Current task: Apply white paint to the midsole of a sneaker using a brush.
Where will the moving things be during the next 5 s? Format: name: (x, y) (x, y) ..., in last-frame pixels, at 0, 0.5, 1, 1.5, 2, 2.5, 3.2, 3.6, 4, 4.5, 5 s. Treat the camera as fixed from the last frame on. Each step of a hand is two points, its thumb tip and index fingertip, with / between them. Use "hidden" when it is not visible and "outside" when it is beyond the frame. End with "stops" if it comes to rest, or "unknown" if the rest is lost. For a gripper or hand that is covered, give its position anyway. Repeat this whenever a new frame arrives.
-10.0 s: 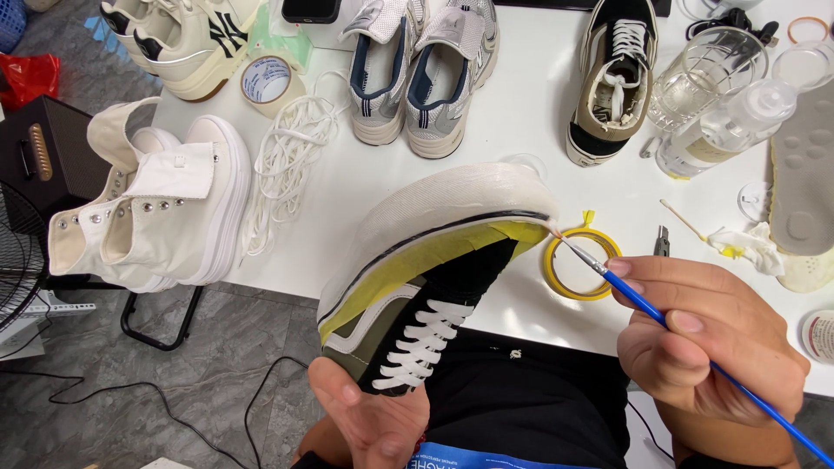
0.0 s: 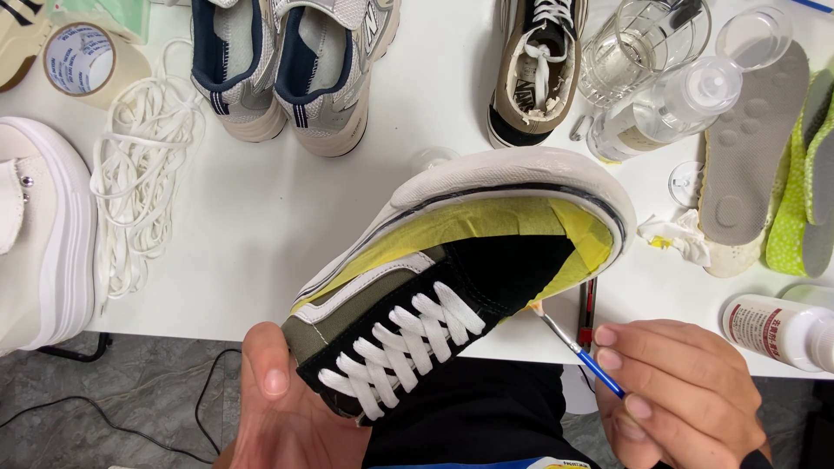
black and olive sneaker with yellow masking tape: hidden hidden (447, 265) (430, 242) (407, 183) (348, 184) (323, 264) (378, 274) (387, 289) (417, 249) (431, 203)
blue paintbrush: (632, 397) (635, 399) (633, 403) (677, 398) (458, 315) (454, 277) (417, 283) (454, 250) (445, 266) (425, 279) (455, 380)
right hand: (629, 395)/(655, 397) (619, 398)/(647, 392) (612, 410)/(636, 392) (663, 396)/(681, 379) (395, 350)/(432, 342) (391, 279)/(413, 277) (390, 282)/(392, 273) (420, 254)/(418, 247) (414, 259)/(414, 256) (411, 284)/(400, 271) (432, 364)/(427, 367)

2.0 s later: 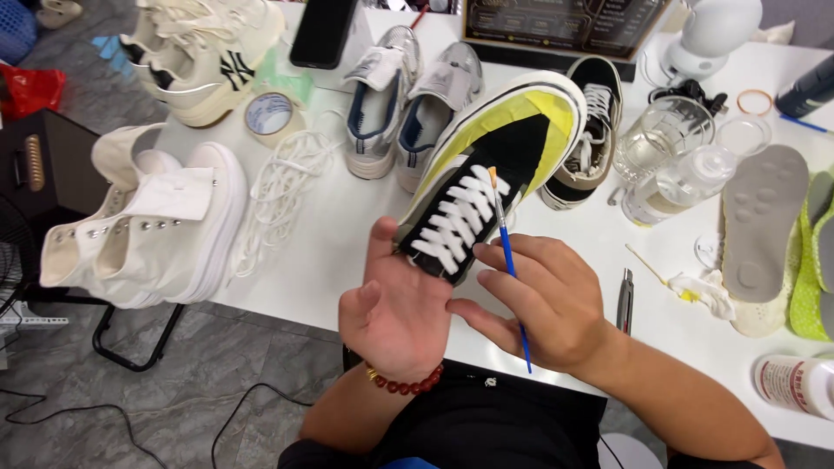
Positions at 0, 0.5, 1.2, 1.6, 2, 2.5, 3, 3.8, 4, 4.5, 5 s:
black and olive sneaker with yellow masking tape: (489, 169) (457, 159) (420, 224) (453, 243) (457, 255) (483, 228) (495, 202) (406, 168) (382, 122) (390, 113) (419, 123)
blue paintbrush: (511, 267) (511, 239) (480, 253) (510, 228) (503, 239) (488, 247) (511, 287) (744, 236) (629, 225) (555, 203) (555, 207)
left hand: (373, 288)/(393, 223) (388, 318)/(396, 181) (482, 314)/(460, 249) outside/(420, 391) (440, 348)/(443, 310) (485, 298)/(471, 287) (466, 276)/(454, 279) (397, 276)/(409, 226) (394, 222)/(385, 176) (404, 222)/(402, 188) (428, 240)/(427, 206)
right hand: (458, 300)/(493, 276) (463, 246)/(485, 229) (458, 254)/(465, 239) (484, 235)/(487, 219) (480, 236)/(483, 226) (475, 254)/(471, 236) (494, 283)/(496, 265) (775, 244)/(716, 230) (616, 218)/(594, 223) (539, 204)/(542, 206) (542, 204)/(544, 209)

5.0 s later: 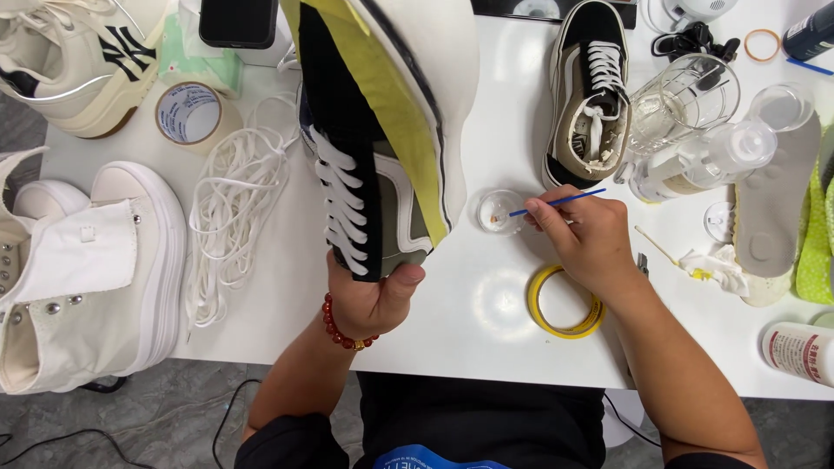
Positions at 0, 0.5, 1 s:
black and olive sneaker with yellow masking tape: (384, 130) (400, 128) (452, 253)
blue paintbrush: (550, 203) (633, 189) (759, 289)
left hand: (416, 275)/(408, 232) (436, 283)/(428, 245) (436, 440)/(448, 331)
right hand: (535, 201)/(537, 205) (652, 173)/(633, 190) outside/(791, 279)

